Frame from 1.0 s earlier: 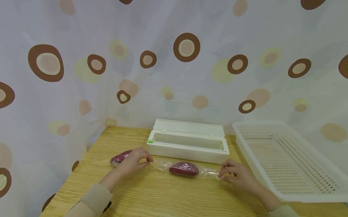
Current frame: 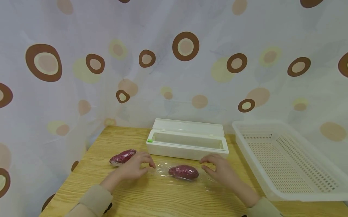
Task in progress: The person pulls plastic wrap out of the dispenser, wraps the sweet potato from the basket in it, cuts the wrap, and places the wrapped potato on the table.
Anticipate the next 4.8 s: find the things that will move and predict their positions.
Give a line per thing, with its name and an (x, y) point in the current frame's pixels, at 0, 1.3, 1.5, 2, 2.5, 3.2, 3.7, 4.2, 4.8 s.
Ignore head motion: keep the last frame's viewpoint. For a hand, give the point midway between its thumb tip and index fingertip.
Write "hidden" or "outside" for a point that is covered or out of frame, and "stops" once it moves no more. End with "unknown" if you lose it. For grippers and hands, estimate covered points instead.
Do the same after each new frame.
left hand: (158, 165) (188, 171) (188, 170) (186, 168) (188, 173) (187, 175) (188, 175) (187, 174) (165, 174)
right hand: (204, 163) (191, 171) (192, 171) (192, 169) (196, 175) (196, 175) (193, 173) stops

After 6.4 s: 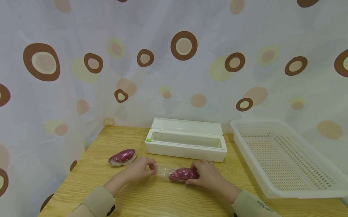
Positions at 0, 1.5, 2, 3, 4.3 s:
clear plastic wrap sheet: (177, 174) (183, 173) stops
left hand: (161, 169) (181, 169) (180, 167) (180, 171) (186, 171)

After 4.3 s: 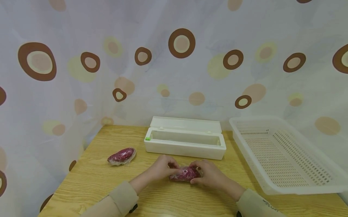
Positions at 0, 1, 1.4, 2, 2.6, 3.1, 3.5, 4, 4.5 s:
left hand: (185, 169) (184, 171) (182, 169) (183, 172) (185, 171) (185, 172) (185, 172) (179, 170) (177, 170)
right hand: (193, 172) (192, 169) (194, 170) (192, 170) (188, 172) (188, 167) (188, 168) (204, 165) (210, 170)

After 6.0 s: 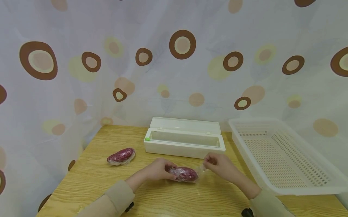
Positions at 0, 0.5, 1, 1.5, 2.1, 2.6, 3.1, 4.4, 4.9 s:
left hand: (181, 170) (183, 170) (184, 170) (183, 171) (183, 170) (184, 168) (188, 167) (190, 163) (193, 168)
right hand: (206, 162) (198, 161) (193, 164) (194, 165) (189, 169) (189, 169) (189, 168) (197, 168) (197, 168)

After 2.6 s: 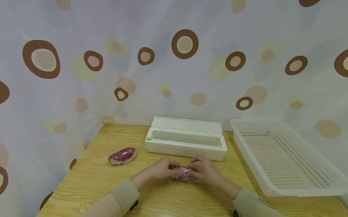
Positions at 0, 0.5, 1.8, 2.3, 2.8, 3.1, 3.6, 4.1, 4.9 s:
purple sweet potato: (184, 174) (186, 174) (189, 172) (189, 170) (189, 171) (188, 171) (188, 174) (184, 175) (172, 165)
clear plastic wrap sheet: (184, 174) (186, 174) (189, 172) (189, 170) (189, 171) (188, 171) (188, 174) (184, 175) (173, 165)
left hand: (186, 168) (189, 167) (191, 163) (194, 168) (192, 168) (190, 169) (190, 169) (189, 168) (178, 162)
right hand: (190, 168) (190, 168) (198, 168) (199, 168) (197, 169) (197, 170) (195, 172) (195, 172) (203, 163)

